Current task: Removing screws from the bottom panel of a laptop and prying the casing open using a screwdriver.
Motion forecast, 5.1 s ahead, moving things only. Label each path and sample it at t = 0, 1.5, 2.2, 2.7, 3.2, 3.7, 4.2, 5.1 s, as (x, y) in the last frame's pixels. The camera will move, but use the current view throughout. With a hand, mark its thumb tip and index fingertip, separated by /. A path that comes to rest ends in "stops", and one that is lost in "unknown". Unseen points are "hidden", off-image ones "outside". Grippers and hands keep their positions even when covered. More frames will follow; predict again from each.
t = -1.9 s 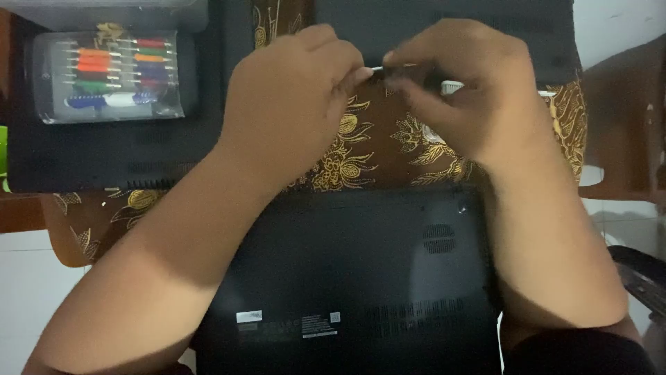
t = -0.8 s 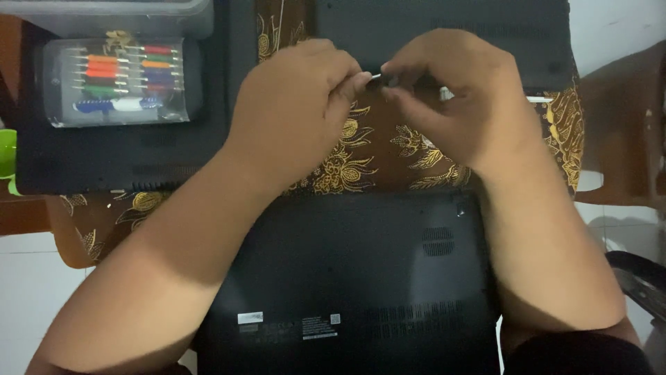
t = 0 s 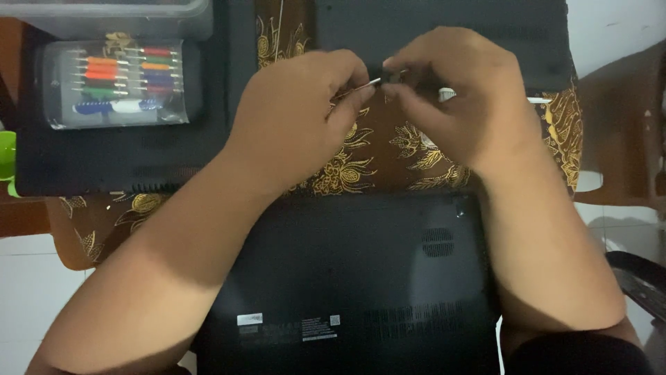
thin metal pry tool: (364, 85) (377, 76) (390, 71) (383, 80) (382, 69) (384, 76) (371, 95) (391, 70)
small black cylindrical part: (388, 76) (399, 68) (399, 65) (397, 66) (395, 67) (406, 57) (406, 61) (406, 69)
left hand: (365, 92)/(358, 96) (371, 73)/(375, 111) (381, 85)/(385, 111) (389, 85)/(375, 112) (374, 80)/(380, 97) (377, 85)/(375, 108) (377, 101)/(363, 91) (387, 93)/(401, 64)
right hand: (392, 84)/(391, 68) (396, 67)/(405, 58) (415, 64)/(399, 51) (395, 83)/(389, 88) (398, 65)/(418, 51) (411, 40)/(410, 31) (377, 92)/(376, 73) (413, 49)/(428, 45)

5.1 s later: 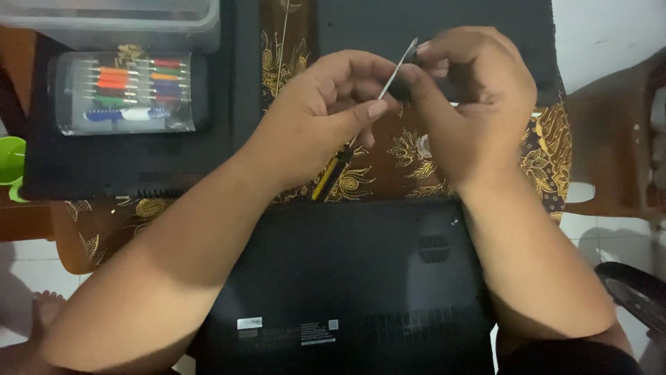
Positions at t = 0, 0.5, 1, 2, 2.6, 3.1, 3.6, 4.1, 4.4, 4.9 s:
thin metal pry tool: (389, 84) (395, 81) (335, 63) (334, 67) (327, 68) (329, 67) (342, 69) (351, 85) (347, 84) (345, 78)
small black cylindrical part: (404, 83) (397, 73) (385, 82) (385, 77) (380, 88) (383, 82) (389, 94) (392, 95) (402, 89) (420, 73)
left hand: (386, 105)/(399, 79) (383, 102)/(392, 97) (381, 95)/(381, 74) (379, 88)/(380, 84) (380, 87)/(381, 94) (374, 85)/(376, 95) (380, 95)/(375, 110) (381, 99)/(378, 107) (373, 97)/(377, 102) (375, 95)/(372, 108)
right hand: (410, 65)/(424, 62) (395, 90)/(392, 55) (395, 79)/(408, 83) (390, 90)/(400, 68) (375, 103)/(384, 76) (380, 100)/(391, 73) (382, 108)/(394, 87) (385, 107)/(395, 92) (411, 90)/(394, 89) (422, 69)/(420, 65)

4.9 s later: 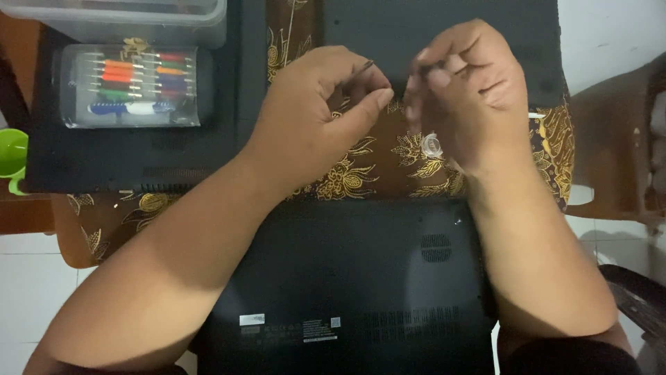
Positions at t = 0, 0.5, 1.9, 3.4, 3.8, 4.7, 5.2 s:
thin metal pry tool: (354, 76) (346, 72) (342, 69) (346, 77) (337, 70) (343, 74) (349, 82)
small black cylindrical part: (429, 73) (401, 85) (424, 71) (391, 79) (390, 80) (386, 84) (379, 93)
left hand: (383, 94)/(380, 107) (385, 86)/(382, 98) (373, 73)/(374, 102) (387, 93)/(398, 87) (383, 82)/(387, 93) (380, 85)/(393, 86) (367, 93)/(349, 125)
right hand: (431, 69)/(429, 65) (389, 96)/(397, 79) (420, 74)/(412, 65) (397, 81)/(394, 75) (389, 94)/(391, 68) (396, 87)/(389, 78) (389, 96)/(384, 85)

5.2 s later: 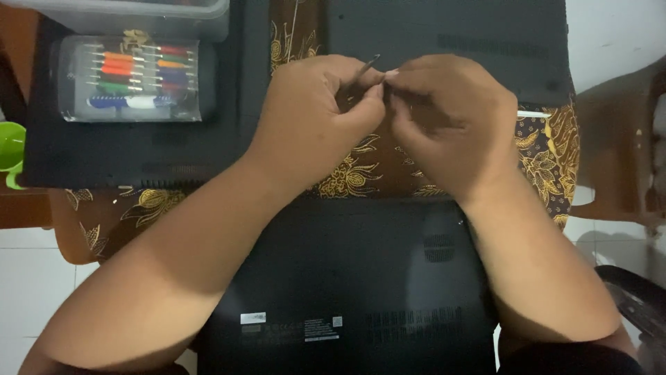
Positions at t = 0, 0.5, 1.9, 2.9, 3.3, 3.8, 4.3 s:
thin metal pry tool: (357, 77) (343, 62) (337, 59) (349, 65) (342, 61) (344, 63) (352, 66)
small black cylindrical part: (387, 90) (387, 77) (385, 73) (402, 84) (399, 77) (398, 78) (509, 5)
small silver ring: hidden (415, 70) (434, 69) hidden hidden hidden (438, 64)
left hand: (374, 89)/(356, 122) (382, 76)/(391, 86) (378, 74)/(386, 79) (397, 80)/(400, 91) (393, 83)/(396, 88) (387, 78)/(392, 94) (385, 70)/(395, 93)
right hand: (396, 92)/(392, 81) (402, 78)/(417, 57) (437, 68)/(434, 68) (402, 85)/(414, 89) (396, 88)/(405, 73) (392, 94)/(400, 69) (493, 15)/(519, 12)

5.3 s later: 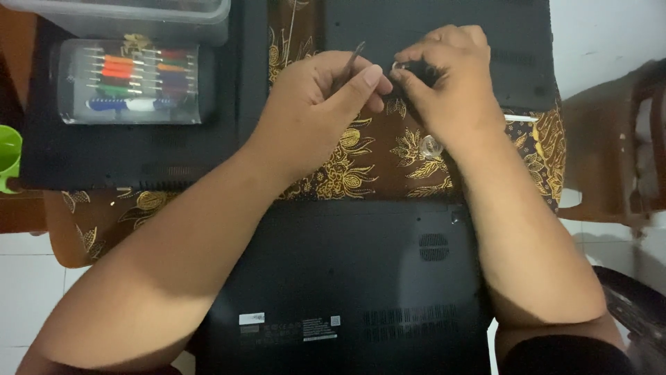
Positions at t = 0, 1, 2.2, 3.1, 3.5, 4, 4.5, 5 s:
small black cylindrical part: (418, 71) (396, 80) (394, 90) hidden hidden hidden hidden hidden
small silver ring: (398, 67) hidden (383, 89) (412, 68) stops
left hand: (372, 73)/(385, 94) (377, 84)/(385, 84) (380, 88)/(376, 73) (378, 85)/(378, 66) (378, 84)/(379, 69) (379, 92)/(380, 86) (382, 82)/(387, 90) (381, 84)/(382, 106)
right hand: (395, 72)/(398, 62) (392, 95)/(407, 86) (377, 101)/(377, 81) (413, 74)/(417, 57) (412, 77)/(423, 45) (389, 91)/(397, 98) (387, 100)/(398, 90) (388, 93)/(397, 84)

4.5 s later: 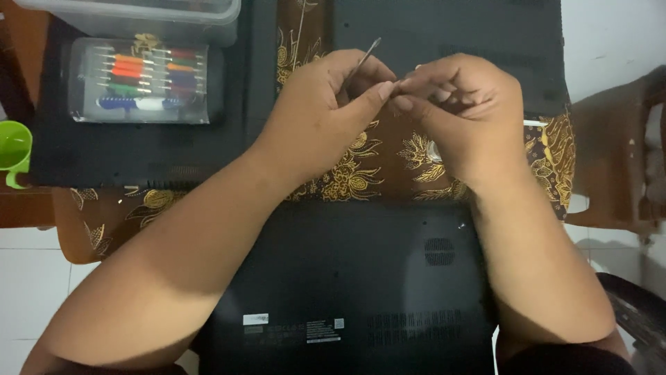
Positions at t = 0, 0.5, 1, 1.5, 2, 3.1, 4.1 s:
left hand: (390, 85)/(395, 94) (389, 88)/(390, 109) (400, 92)/(402, 105) (398, 89)/(393, 105) (397, 89)/(395, 104) (394, 89)/(385, 101) (401, 89)/(398, 106)
right hand: (394, 103)/(406, 93) (396, 97)/(405, 88) (388, 97)/(404, 90) (396, 95)/(405, 91) (393, 99)/(404, 100) (398, 98)/(418, 110) (401, 96)/(404, 96)

